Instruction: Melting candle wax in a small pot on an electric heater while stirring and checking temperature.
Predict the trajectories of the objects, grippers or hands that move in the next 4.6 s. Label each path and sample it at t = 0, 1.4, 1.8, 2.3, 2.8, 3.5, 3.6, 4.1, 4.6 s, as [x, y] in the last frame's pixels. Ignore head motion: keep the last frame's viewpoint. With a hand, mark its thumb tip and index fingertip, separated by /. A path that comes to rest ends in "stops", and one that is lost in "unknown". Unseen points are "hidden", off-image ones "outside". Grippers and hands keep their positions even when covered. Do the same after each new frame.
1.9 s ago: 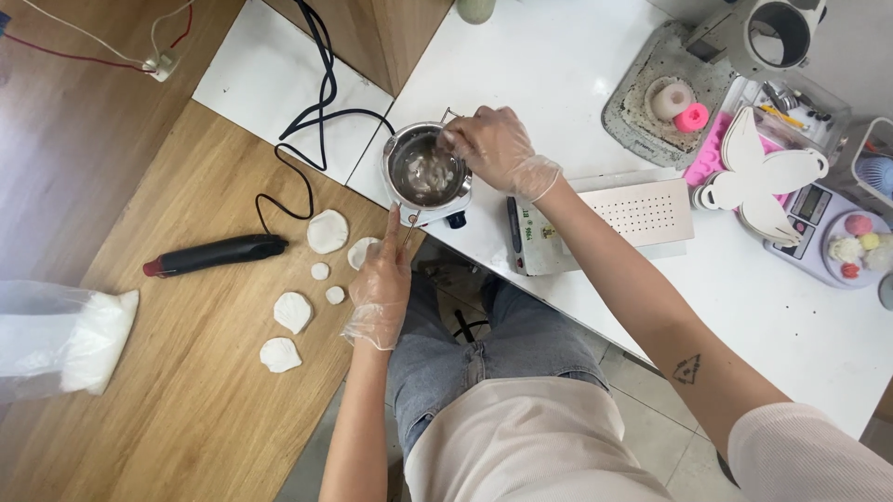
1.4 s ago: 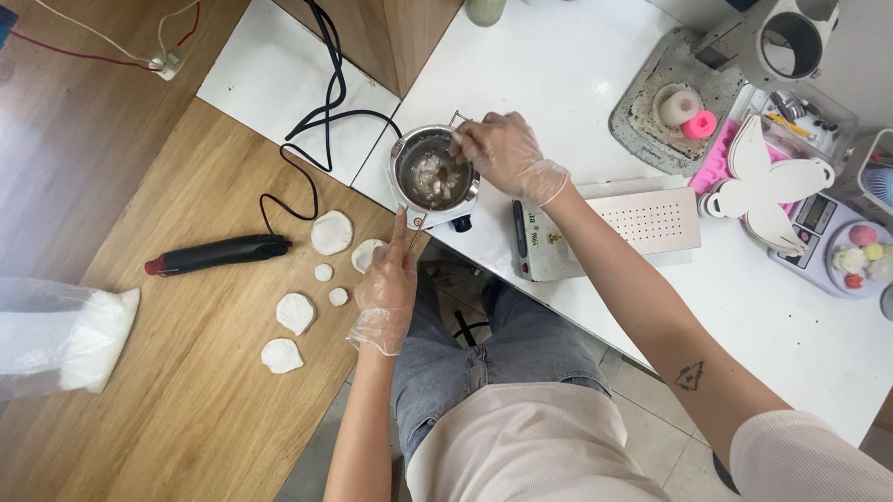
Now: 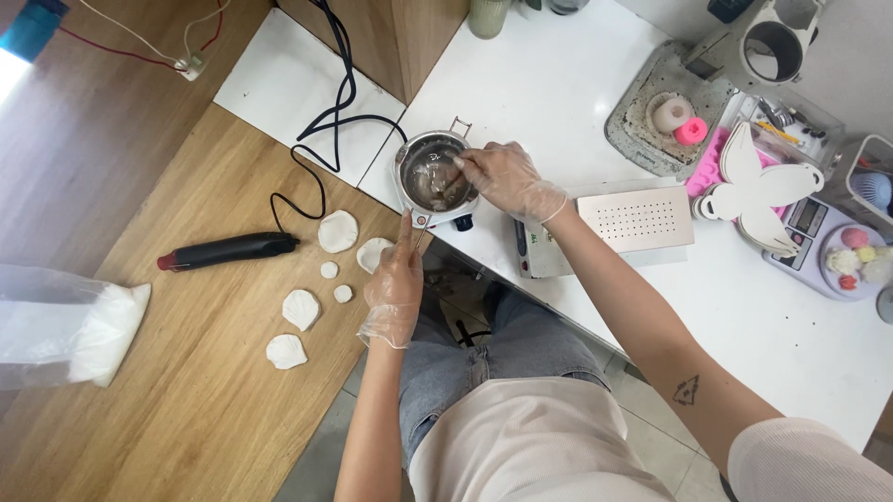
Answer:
small steel melting pot with handle: [438, 173] [437, 187] [437, 187] [429, 183] [433, 185] [435, 189] [436, 189] [423, 195] [423, 195]
thin gold stirring spoon: [455, 180] [451, 198] [462, 188] [459, 180] [451, 176] [453, 178] [454, 179] [443, 184] [443, 184]
left hand: [416, 255]/[405, 212] [423, 258]/[408, 217] [423, 258]/[410, 219] [419, 256]/[401, 218] [434, 260]/[408, 222] [440, 270]/[396, 234] [438, 270]/[394, 238] [404, 300]/[365, 273] [359, 331]/[344, 316]
right hand: [462, 158]/[463, 162] [461, 172]/[464, 175] [469, 168]/[467, 179] [480, 163]/[475, 161] [481, 144]/[481, 144] [487, 147]/[489, 143] [490, 147]/[491, 143] [532, 144]/[524, 133] [499, 139]/[488, 128]

